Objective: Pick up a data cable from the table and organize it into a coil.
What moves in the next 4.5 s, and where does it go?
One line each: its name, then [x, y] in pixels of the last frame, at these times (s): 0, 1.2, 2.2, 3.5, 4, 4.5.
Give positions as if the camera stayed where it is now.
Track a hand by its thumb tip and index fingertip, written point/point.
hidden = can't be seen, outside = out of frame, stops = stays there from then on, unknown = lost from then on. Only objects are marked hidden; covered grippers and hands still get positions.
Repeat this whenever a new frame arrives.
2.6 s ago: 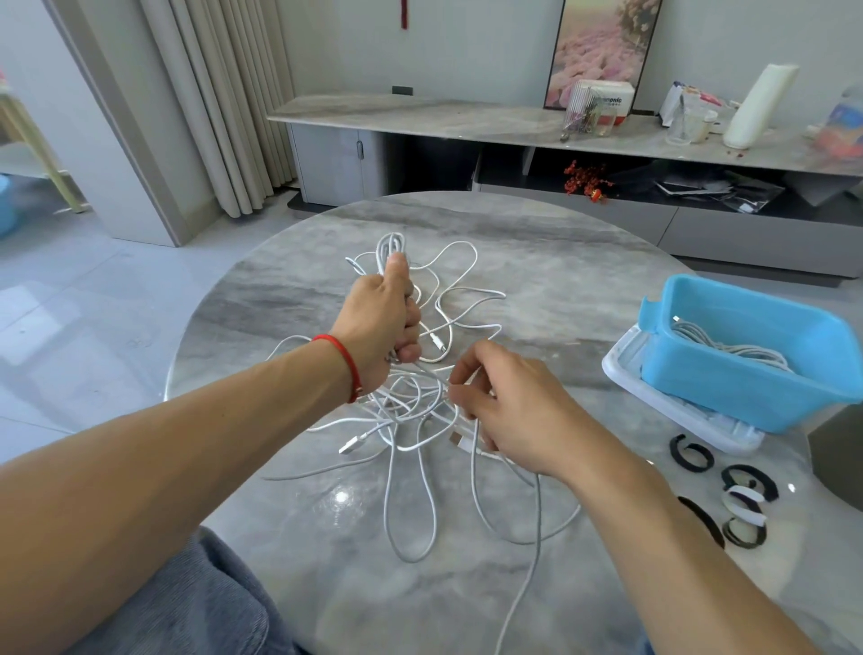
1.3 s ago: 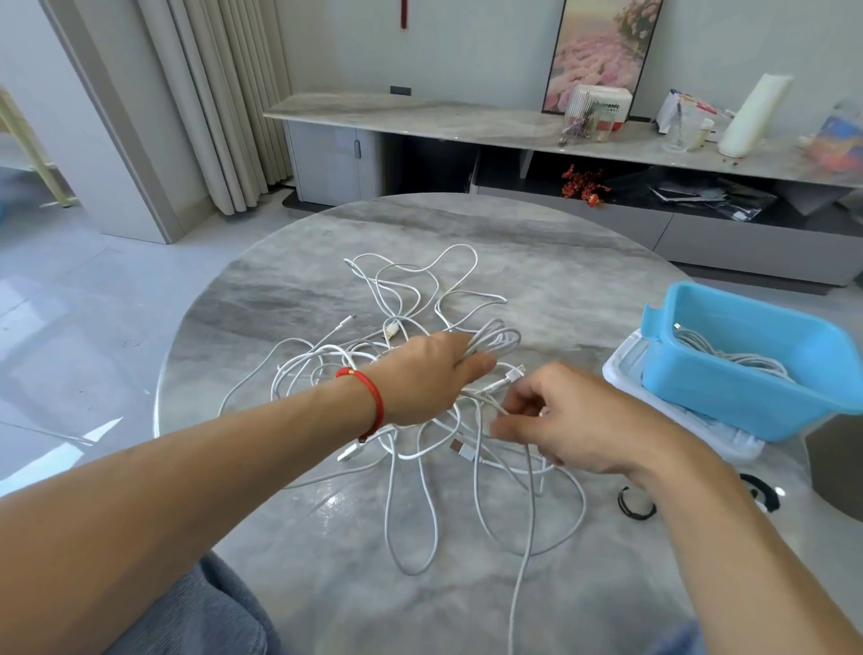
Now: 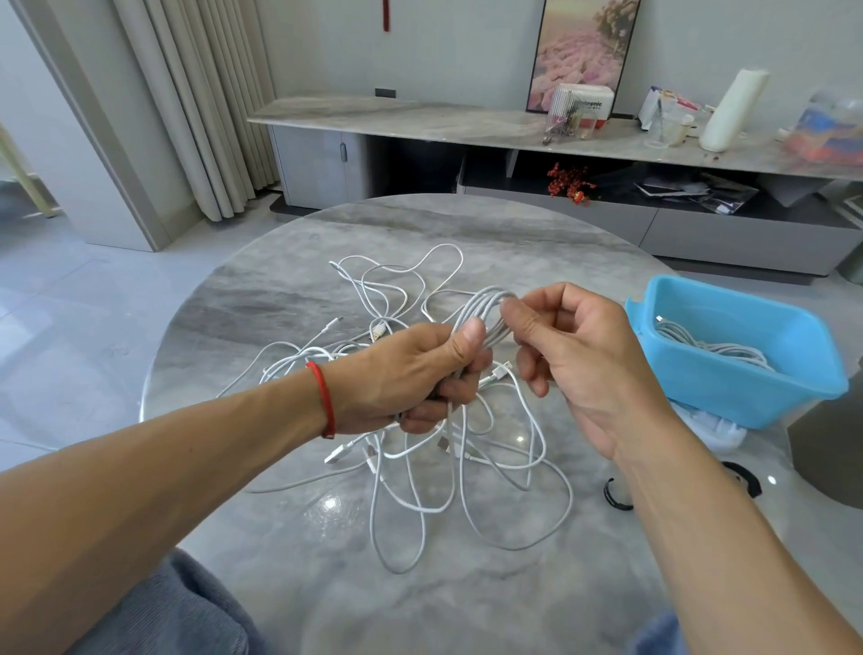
white data cable: [472, 331] [436, 348] [455, 365] [546, 424] [645, 346] [704, 393]
left hand: [486, 321]/[461, 374] [457, 320]/[426, 367] [489, 392]/[448, 407] [603, 438]/[536, 432] [667, 363]/[646, 382] [692, 411]/[673, 400]
right hand: [503, 303]/[516, 313] [422, 415]/[428, 411] [482, 355]/[490, 359] [549, 310]/[523, 301] [666, 290]/[645, 297] [731, 335]/[698, 347]

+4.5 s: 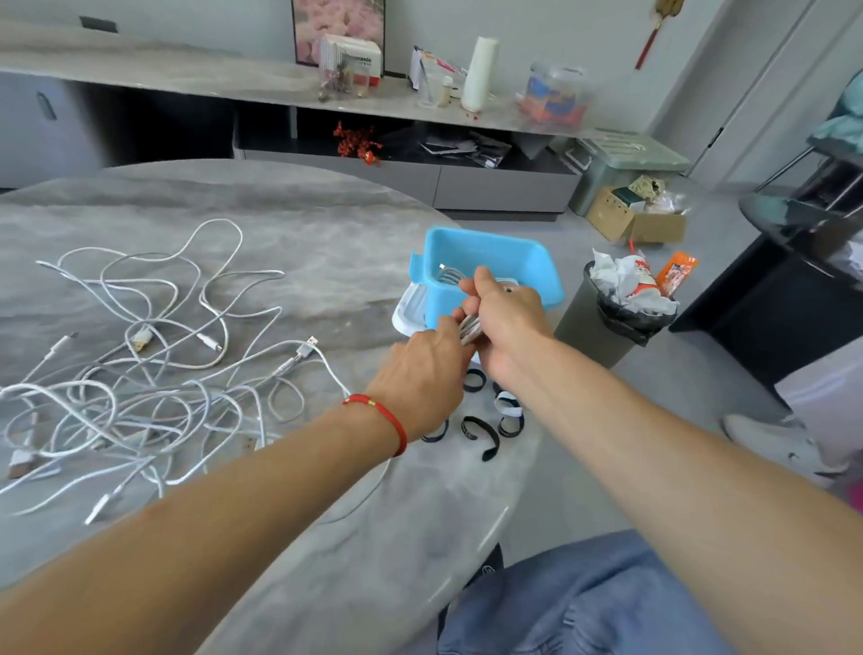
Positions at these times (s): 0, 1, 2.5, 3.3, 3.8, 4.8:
white data cable: [471, 325] [388, 339] [412, 390] [419, 368] [399, 350] [426, 343]
black velcro cable tie: [437, 432] [437, 432] [411, 385] [404, 375] [382, 351] [410, 356]
left hand: [464, 343]/[451, 337] [375, 361]/[366, 386] [419, 411]/[413, 436] [406, 394]/[396, 414] [393, 360]/[385, 392] [376, 374]/[400, 342]
right hand: [482, 272]/[460, 287] [424, 324]/[429, 355] [390, 367]/[399, 362] [421, 377]/[396, 386] [385, 381]/[387, 398] [414, 357]/[407, 384]

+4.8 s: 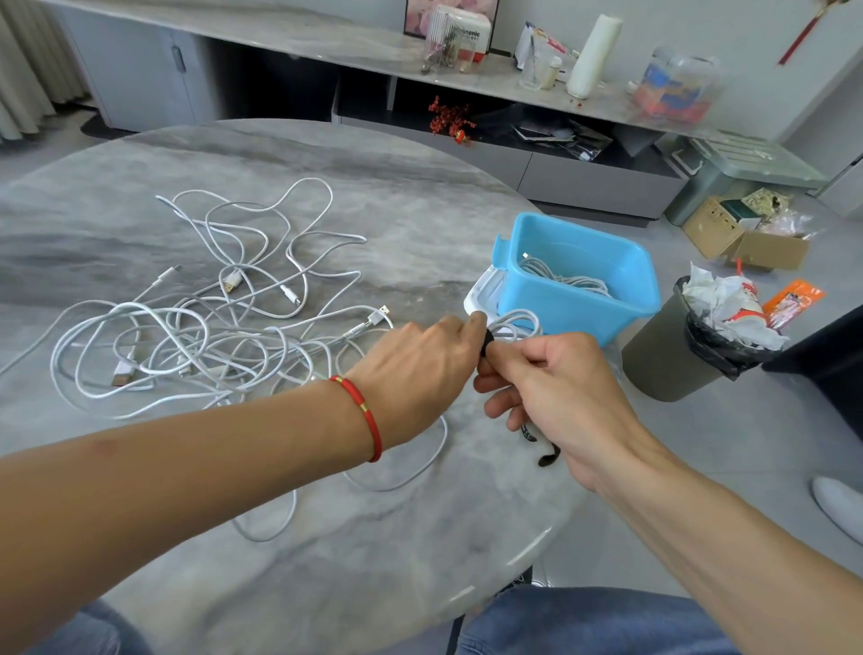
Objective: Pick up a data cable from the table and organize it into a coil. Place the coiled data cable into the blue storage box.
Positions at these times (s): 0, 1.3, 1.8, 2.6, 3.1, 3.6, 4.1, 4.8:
white data cable: [504, 331] [506, 341] [585, 274] [587, 273] [574, 274] stops
black velcro cable tie: [485, 342] [498, 337] [565, 273] [578, 266] [571, 273] stops
white data cable: hidden hidden hidden hidden hidden [383, 408] [425, 199] [440, 186]
left hand: [447, 353]/[476, 325] [493, 372]/[508, 289] [556, 283]/[531, 297] [568, 243]/[589, 255] [550, 234]/[581, 237] [337, 433]/[360, 382] [305, 354]/[333, 314] [437, 322]/[422, 279]
right hand: [491, 343]/[479, 370] [495, 335]/[488, 342] [557, 285]/[557, 289] [657, 291]/[643, 285] [589, 289]/[573, 288] [365, 445]/[370, 424] [416, 200]/[432, 214] [426, 161]/[421, 211]

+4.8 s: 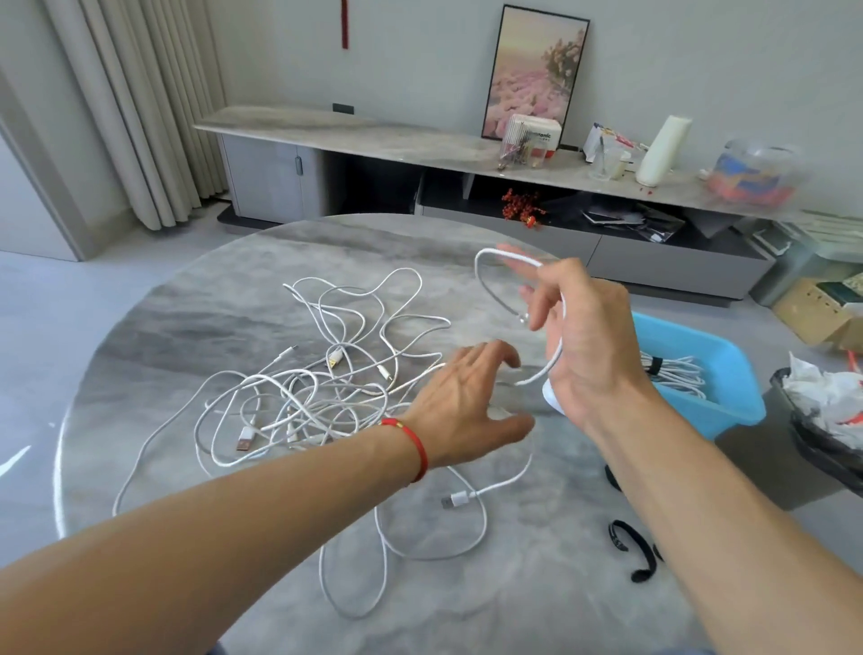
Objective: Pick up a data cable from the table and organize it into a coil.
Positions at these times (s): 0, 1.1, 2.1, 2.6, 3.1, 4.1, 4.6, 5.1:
white data cable: [546, 304] [435, 439] [518, 336] [457, 409] [527, 372] [526, 357] [554, 346] [568, 351]
left hand: [528, 417]/[513, 373] [421, 452]/[421, 417] [468, 420]/[484, 411] [442, 418]/[432, 436] [425, 408]/[409, 407] [393, 404]/[389, 387] [449, 393]/[451, 357] [414, 386]/[416, 391]
right hand: [532, 280]/[530, 326] [448, 439]/[442, 432] [537, 289]/[531, 286] [428, 450]/[446, 415] [485, 335]/[506, 378] [489, 300]/[495, 322] [537, 266]/[559, 312] [543, 278]/[548, 311]

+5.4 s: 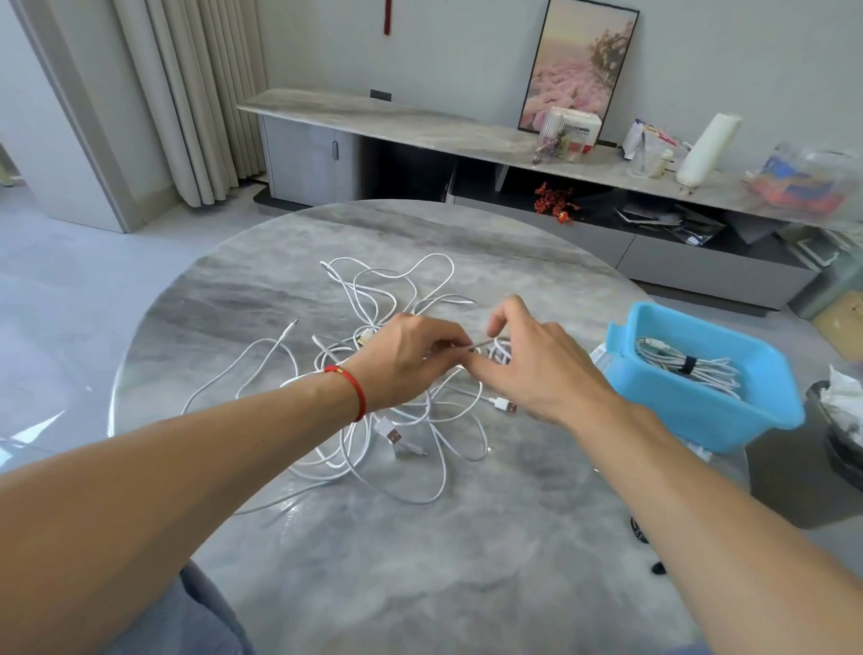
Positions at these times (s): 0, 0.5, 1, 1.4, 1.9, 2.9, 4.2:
white data cable: [496, 351] [564, 382] [461, 361] [566, 313] [473, 358] [469, 348] [446, 329]
left hand: [464, 347]/[469, 346] [421, 371]/[416, 386] [438, 363]/[431, 368] [412, 366]/[414, 371] [440, 360]/[433, 364] [455, 349]/[449, 374] [456, 324]/[481, 350]
right hand: [460, 350]/[487, 336] [506, 346]/[530, 373] [442, 350]/[471, 378] [547, 253]/[572, 287] [451, 346]/[492, 378] [447, 333]/[453, 354] [459, 340]/[443, 310]

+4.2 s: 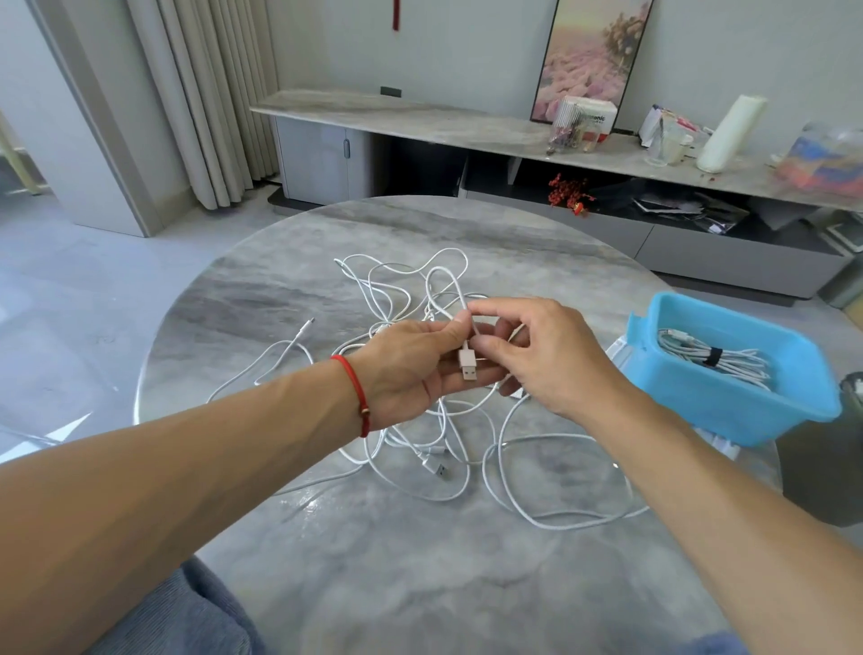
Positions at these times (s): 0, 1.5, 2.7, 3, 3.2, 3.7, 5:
white data cable: [461, 324] [482, 318] [479, 340] [478, 341] [450, 317] [429, 320] [476, 372]
left hand: [471, 319]/[497, 345] [478, 300]/[468, 362] [488, 338]/[498, 394] [489, 350]/[467, 393] [468, 316]/[454, 352] [447, 312]/[440, 348] [476, 377]/[437, 403]
right hand: [475, 334]/[458, 305] [464, 331]/[498, 322] [502, 315]/[500, 312] [497, 309]/[496, 319] [489, 315]/[489, 338] [441, 429]/[445, 441] [522, 353]/[534, 352]

